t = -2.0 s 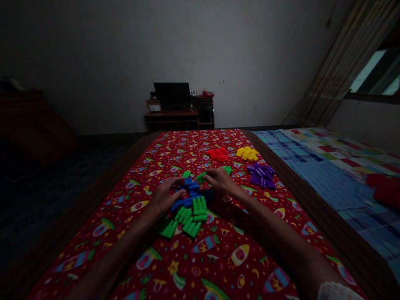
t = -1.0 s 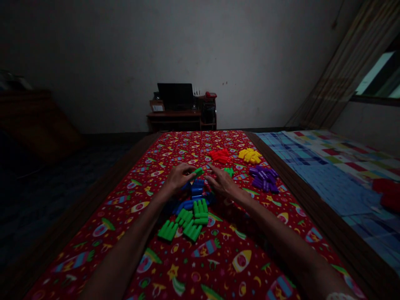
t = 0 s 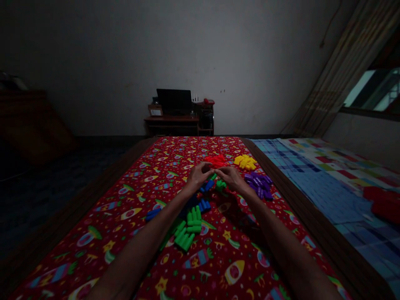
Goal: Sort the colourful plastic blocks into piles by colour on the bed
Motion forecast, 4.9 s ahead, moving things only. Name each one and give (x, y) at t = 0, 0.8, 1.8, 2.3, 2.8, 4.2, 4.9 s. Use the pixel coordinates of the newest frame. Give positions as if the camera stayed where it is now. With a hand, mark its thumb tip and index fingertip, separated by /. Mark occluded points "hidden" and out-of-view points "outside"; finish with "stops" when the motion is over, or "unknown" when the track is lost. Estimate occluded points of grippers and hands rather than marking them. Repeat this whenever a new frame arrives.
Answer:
green plastic block: (194, 220) (194, 220) (232, 187) (233, 187) hidden hidden hidden
green plastic block: (179, 227) (179, 227) (178, 217) (190, 200) (225, 183) hidden hidden
green plastic block: (184, 240) (184, 240) (184, 240) (184, 240) (196, 236) (178, 210) (215, 185)
green plastic block: (165, 241) (165, 241) (165, 241) (165, 241) (165, 241) (165, 241) (159, 247)
left hand: (214, 170)/(213, 166) (179, 194)/(180, 189) (181, 224)/(182, 208) (196, 205)/(195, 187) (195, 247)/(203, 230) (180, 197)/(179, 188) (154, 255)/(163, 238)
right hand: (217, 172)/(217, 177) (222, 175)/(220, 175) (233, 184)/(230, 187) (191, 200)/(187, 195) (232, 176)/(232, 177) (189, 204)/(181, 195) (220, 180)/(213, 180)

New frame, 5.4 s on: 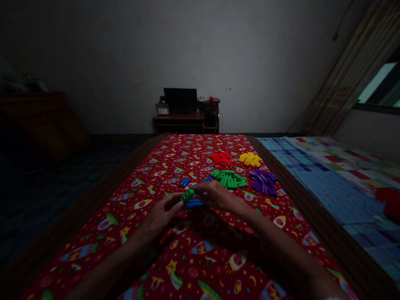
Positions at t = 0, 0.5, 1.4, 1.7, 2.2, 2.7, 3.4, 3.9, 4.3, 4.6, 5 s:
green plastic block: (188, 196) (228, 175) hidden hidden hidden hidden hidden hidden hidden hidden hidden
small blue plastic block: (210, 199) (210, 199) (203, 201) (200, 201) (247, 207) (253, 211) stops
long blue plastic block: (194, 203) (194, 203) (186, 226) (191, 227) stops
blue plastic block: (197, 192) (197, 192) (190, 208) (190, 212) stops
blue plastic block: (176, 204) (176, 204) (179, 218) (177, 224) stops
left hand: (185, 202)/(186, 196) (171, 196)/(174, 189) (189, 196)/(195, 192) (185, 203)/(190, 193) (185, 205)/(189, 195) (183, 205)/(190, 198) stops
right hand: (195, 197)/(188, 195) (232, 170)/(233, 173) (189, 206)/(185, 195) (198, 205)/(193, 200) (253, 204)/(246, 200) (238, 172)/(229, 164) (230, 172)/(222, 164) (224, 165)/(222, 169) (246, 185)/(244, 179) (246, 188)/(243, 185) (242, 176)/(245, 175)

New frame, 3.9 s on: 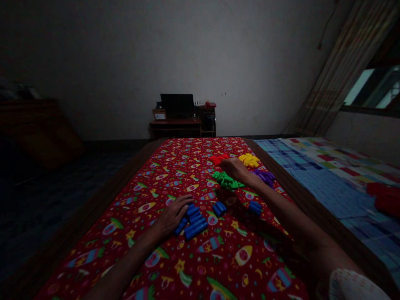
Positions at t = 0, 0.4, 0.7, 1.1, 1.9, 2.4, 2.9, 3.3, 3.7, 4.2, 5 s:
small blue plastic block: (219, 209) (219, 209) (219, 209) (219, 209) (219, 209) (231, 207) (244, 205) (255, 204) (258, 199) hidden hidden
long blue plastic block: (196, 228) (196, 228) (196, 228) (196, 228) (196, 228) (196, 228) (197, 225) (211, 216) (230, 218) (247, 200) (247, 206)
blue plastic block: (194, 214) (194, 214) (194, 214) (194, 214) (194, 214) (194, 214) (194, 214) (194, 214) (194, 214) (219, 215) (253, 199)
left hand: (188, 206)/(194, 202) (187, 206)/(194, 202) (187, 206)/(193, 202) (187, 207)/(194, 202) (187, 206)/(194, 202) (197, 239)/(201, 206) (200, 230)/(203, 218) (216, 222)/(215, 218) (235, 226)/(227, 229) (227, 223)/(224, 219) (204, 217)/(204, 218)
right hand: (225, 166)/(223, 170) (246, 185)/(244, 179) (247, 187)/(243, 184) (242, 176)/(244, 175) (240, 170)/(243, 177) (205, 233)/(200, 216) (237, 213)/(228, 208) (251, 198)/(244, 193) (238, 219)/(235, 222) (251, 200)/(248, 199) (251, 195)/(249, 195)

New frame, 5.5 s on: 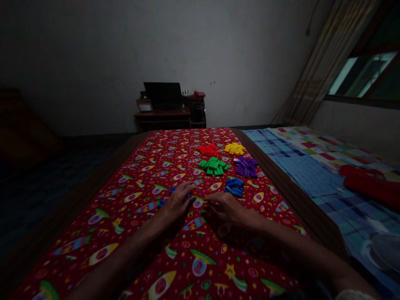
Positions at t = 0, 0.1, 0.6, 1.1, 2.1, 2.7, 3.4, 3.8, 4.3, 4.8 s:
blue plastic block: (163, 217) (163, 217) (163, 217) (163, 217) (163, 217) (162, 213) (196, 207) (215, 204) (222, 188) hidden
left hand: (192, 197)/(197, 190) (186, 204)/(191, 194) (205, 214)/(204, 190) (192, 201)/(193, 200) (181, 189)/(182, 189) (174, 210)/(175, 198) (208, 210)/(209, 191) (215, 206)/(218, 204) (216, 179)/(216, 182) (225, 178)/(224, 187)
right hand: (211, 208)/(203, 204) (209, 218)/(200, 215) (204, 212)/(198, 209) (246, 186)/(242, 190) (229, 184)/(225, 186) (223, 188)/(224, 190) (208, 213)/(201, 209) (219, 211)/(217, 207) (231, 191)/(229, 191) (237, 187)/(234, 187)

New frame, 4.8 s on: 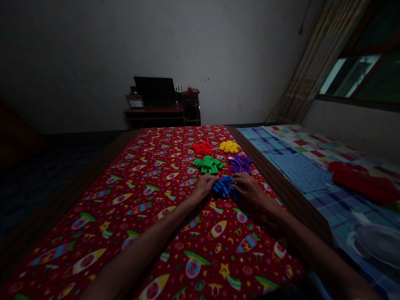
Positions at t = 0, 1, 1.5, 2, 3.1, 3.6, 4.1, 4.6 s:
pile of blue blocks: (224, 187) (235, 189) (228, 190) stops
pile of yellow blocks: (229, 147) (229, 147) (229, 147) (229, 147) (229, 147) (229, 147) (229, 147) (218, 146)
pile of purple blocks: (241, 164) (241, 164) (241, 164) (241, 164) (241, 164) (241, 164) (241, 164) (230, 162)
left hand: (219, 177)/(219, 186) (232, 191)/(235, 181) (174, 192)/(178, 191) (117, 191)/(122, 190) (107, 195)/(111, 192) (105, 195)/(111, 193) (105, 195)/(110, 194) (104, 195)/(110, 197)
right hand: (232, 186)/(229, 186) (242, 203)/(240, 182) (244, 198)/(242, 179) unknown

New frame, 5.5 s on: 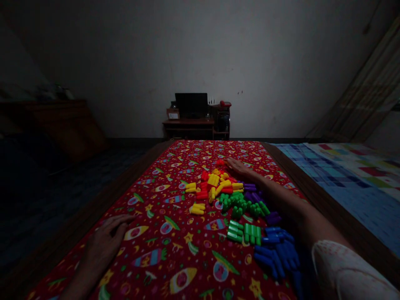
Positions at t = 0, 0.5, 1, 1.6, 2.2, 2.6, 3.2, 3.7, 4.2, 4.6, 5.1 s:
pile of blue blocks: (277, 254) (277, 254) (283, 253) (219, 215) (184, 240) hidden hidden hidden hidden hidden hidden
pile of green blocks: (237, 219) (232, 232) (237, 229) (202, 208) hidden hidden hidden hidden hidden hidden hidden
pile of yellow blocks: (217, 195) (184, 215) (185, 214) (174, 202) (166, 203) hidden hidden hidden hidden hidden hidden
pile of red blocks: (211, 190) (192, 204) (195, 202) (183, 186) (181, 185) hidden hidden hidden hidden hidden hidden
pile of purple blocks: (252, 205) (236, 210) (227, 206) (215, 200) (192, 196) hidden hidden hidden hidden hidden hidden
heap of mixed-colour blocks: hidden hidden hidden hidden hidden (173, 216) (161, 213) (158, 215) (166, 217) (166, 216) (170, 207)
left hand: (127, 223)/(133, 220) (129, 222)/(135, 216) outside (203, 235)/(210, 226) (184, 251)/(191, 227) (205, 275)/(213, 248) (154, 245)/(159, 219) (153, 241)/(148, 211) (162, 212)/(156, 190) (163, 198)/(165, 187) (183, 234)/(184, 214)

